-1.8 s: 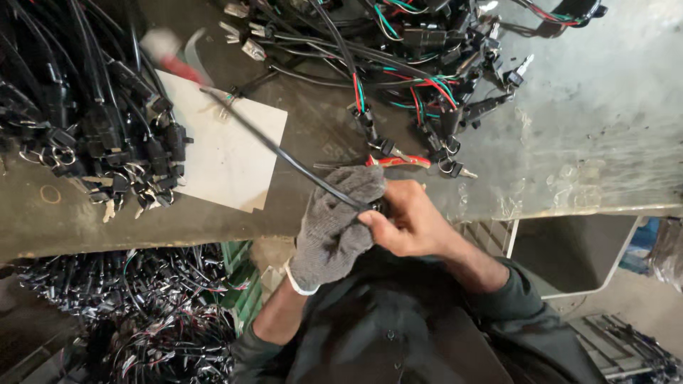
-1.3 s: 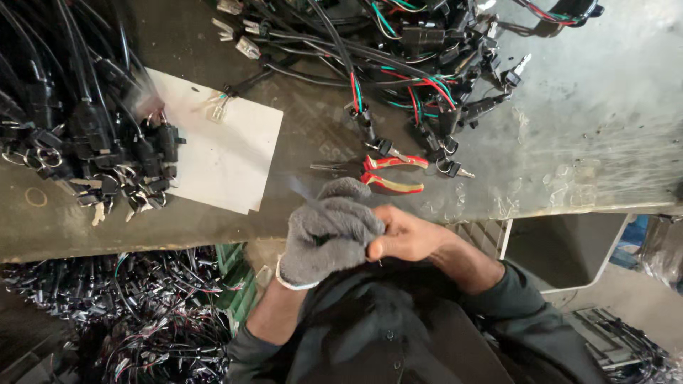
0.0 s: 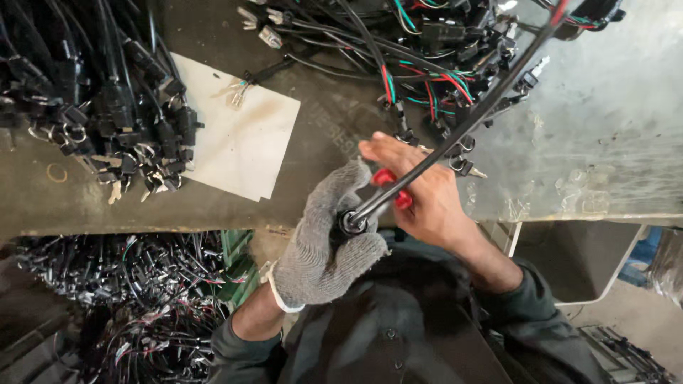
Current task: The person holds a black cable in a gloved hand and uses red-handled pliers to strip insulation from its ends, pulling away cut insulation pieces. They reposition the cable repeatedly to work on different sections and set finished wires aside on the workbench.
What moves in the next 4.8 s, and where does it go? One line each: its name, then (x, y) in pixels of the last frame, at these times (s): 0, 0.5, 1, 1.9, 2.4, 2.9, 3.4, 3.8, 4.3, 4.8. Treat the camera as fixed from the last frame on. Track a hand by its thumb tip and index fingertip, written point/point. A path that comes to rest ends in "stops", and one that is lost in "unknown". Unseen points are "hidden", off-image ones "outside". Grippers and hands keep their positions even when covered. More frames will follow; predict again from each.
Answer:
red-handled pliers: (391, 191) (390, 188) (398, 206) (385, 207) (395, 206) (399, 204) (383, 183) (384, 164) stops
black cable with key switch: (400, 183) (398, 180) (398, 176) (425, 223) (410, 178) (431, 215) (360, 200) (173, 117) hidden hidden
black cable with key switch: (381, 61) (381, 61) (381, 61) (381, 61) (381, 61) (381, 61) (381, 61) (385, 49) (352, 173) (293, 294)
left hand: (379, 242)/(353, 170) (374, 240)/(350, 169) (374, 224)/(345, 178) (383, 265)/(390, 205) (370, 225)/(353, 164) (379, 265)/(389, 205) (346, 235)/(346, 187) (250, 151)/(184, 113) (362, 248)/(366, 211) (349, 217)/(358, 207)
right hand: (394, 195)/(375, 160) (374, 198)/(386, 180) (378, 203)/(397, 188) (354, 203)/(374, 199) (377, 211)/(394, 195) (359, 202)/(386, 194) (364, 195)/(380, 168) (381, 79)/(404, 72) (374, 172)/(342, 164) (342, 278)/(335, 271)

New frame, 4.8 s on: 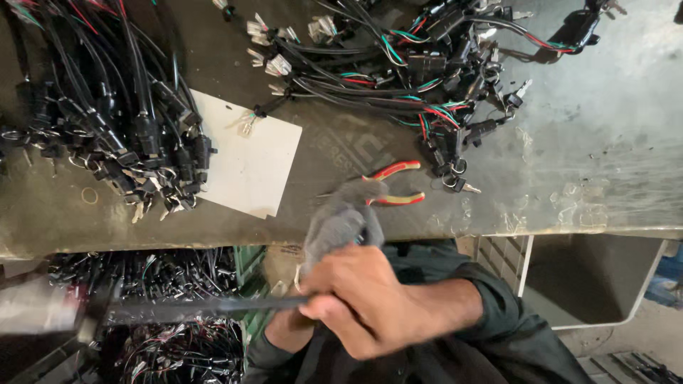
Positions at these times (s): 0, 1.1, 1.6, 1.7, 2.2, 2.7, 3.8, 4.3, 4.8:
red-handled pliers: (378, 187) (378, 187) (378, 187) (378, 187) (378, 187) (378, 187) (358, 189) (388, 206) (375, 204)
black cable with key switch: (293, 303) (455, 239) (324, 189) (321, 210) (315, 215) (332, 194) (295, 150) (381, 187) (379, 194)
left hand: (354, 233)/(363, 224) (442, 260)/(452, 250) (341, 193)/(341, 172) (344, 210)/(340, 190) (367, 229)/(357, 206) (381, 231)/(381, 205) (305, 201)/(318, 179) (335, 236)/(346, 200) (350, 254)/(344, 192)
right hand: (339, 288)/(334, 282) (623, 186)/(539, 220) (375, 216)/(373, 192) (382, 217)/(378, 187) (381, 228)/(368, 198) (378, 213)/(383, 215) (362, 228)/(376, 171) (386, 212)/(375, 190) (351, 217)/(380, 198)

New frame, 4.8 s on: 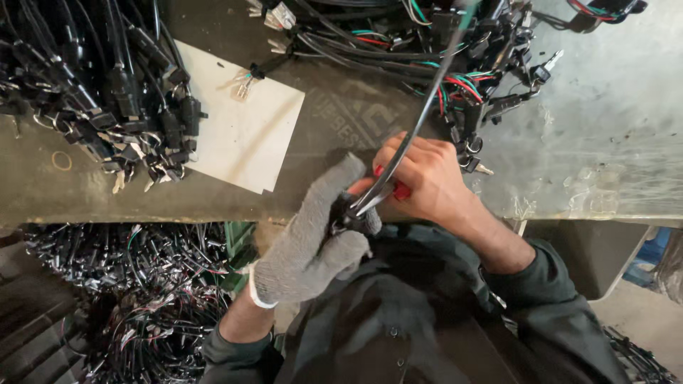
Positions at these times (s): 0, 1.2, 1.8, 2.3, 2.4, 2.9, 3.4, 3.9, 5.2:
red-handled pliers: (391, 183) (390, 192) (382, 193) (396, 199) (401, 198) (381, 153) stops
black cable with key switch: (391, 171) (391, 150) (400, 171) (418, 190) (414, 183) hidden hidden hidden hidden
black cable with key switch: hidden hidden hidden hidden hidden (439, 72) (407, 154) (345, 256) (356, 140)
left hand: (354, 234)/(350, 166) (357, 215)/(344, 162) (367, 222)/(349, 161) (368, 241)/(373, 183) (368, 236)/(370, 181) (225, 158)/(123, 123) (424, 221)/(436, 196) (304, 206)/(323, 183) (345, 203)/(377, 192)
right hand: (354, 194)/(387, 174) (375, 195)/(391, 181) (373, 207)/(376, 180) (356, 197)/(391, 184) (362, 198)/(391, 185) (436, 87)/(457, 66) (442, 170)/(423, 164) (366, 277)/(357, 265) (420, 154)/(395, 121)

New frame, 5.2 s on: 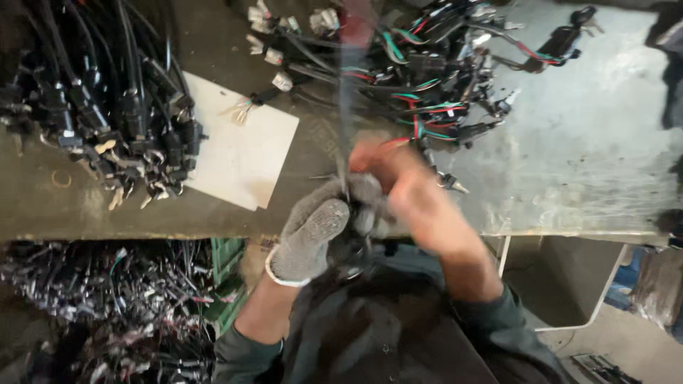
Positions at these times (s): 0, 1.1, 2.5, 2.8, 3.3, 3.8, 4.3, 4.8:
red-handled pliers: (391, 147) (391, 147) (374, 171) (387, 199) (381, 201) (390, 216) (382, 212) (383, 214)
black cable with key switch: (344, 160) (366, 173) (350, 162) (383, 185) (378, 182) (378, 188) (377, 177) (403, 197)
left hand: (334, 216)/(362, 207) (392, 223)/(386, 195) (328, 211)/(337, 197) (336, 231)/(339, 185) (356, 243)/(339, 182) (356, 234)/(336, 198) (352, 231)/(337, 184) (368, 249)/(352, 194)
right hand: (399, 172)/(377, 145) (395, 211)/(385, 205) (365, 195)/(383, 160) (365, 206)/(365, 185) (353, 204)/(375, 187) (378, 228)/(394, 207) (373, 222)/(381, 208) (370, 237)/(374, 208)

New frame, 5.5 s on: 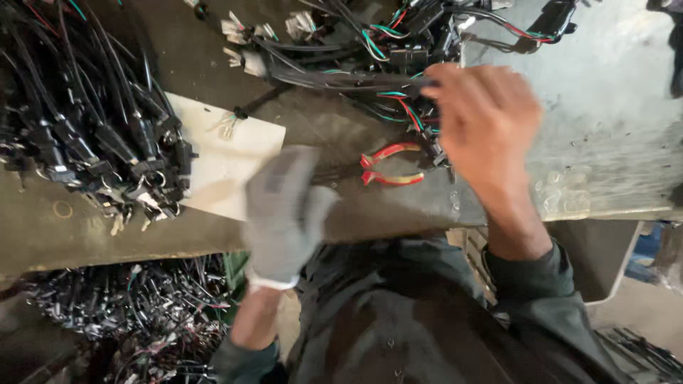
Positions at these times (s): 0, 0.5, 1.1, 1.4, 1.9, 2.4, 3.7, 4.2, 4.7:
black cable with key switch: (400, 83) (425, 185) (313, 207) (427, 286) (366, 164) (320, 208) (330, 178) (338, 184) (346, 169)
left hand: (330, 199)/(306, 161) (347, 199)/(360, 190) (327, 214)/(343, 197) (421, 283)/(428, 264) (352, 208)/(374, 193) (366, 214)/(360, 194) (361, 207)/(348, 171) (375, 224)/(375, 186) (364, 214)/(375, 200)
right hand: (427, 86)/(426, 72) (419, 207)/(393, 215) (351, 229)/(375, 222) (512, 222)/(485, 272) (439, 149)/(403, 111) (377, 215)/(373, 174) (379, 205)/(373, 182) (372, 216)/(363, 209) (371, 206)/(364, 191)

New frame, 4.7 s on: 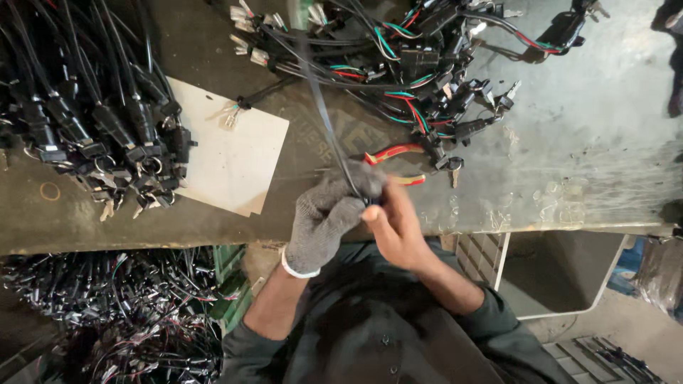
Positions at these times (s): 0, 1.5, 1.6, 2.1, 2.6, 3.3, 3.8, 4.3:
red-handled pliers: (377, 167) (350, 206) (351, 208) (368, 209) (351, 214) (347, 194) (372, 186) (372, 186)
black cable with key switch: (344, 165) (341, 185) (344, 183) (369, 173) (386, 222) (350, 174) hidden hidden
black cable with key switch: hidden hidden hidden hidden hidden hidden (406, 49) (420, 147)
left hand: (359, 211)/(370, 198) (337, 242)/(308, 192) (344, 237)/(315, 186) (339, 218)/(324, 188) (346, 261)/(363, 208) (326, 223)/(298, 176) (306, 184)/(272, 137) (357, 184)/(363, 167)
right hand: (365, 203)/(360, 189) (356, 216)/(348, 190) (352, 217)/(351, 192) (370, 215)/(376, 200) (330, 219)/(352, 206) (333, 200)/(360, 180) (429, 57)/(431, 63) (441, 137)/(416, 139)

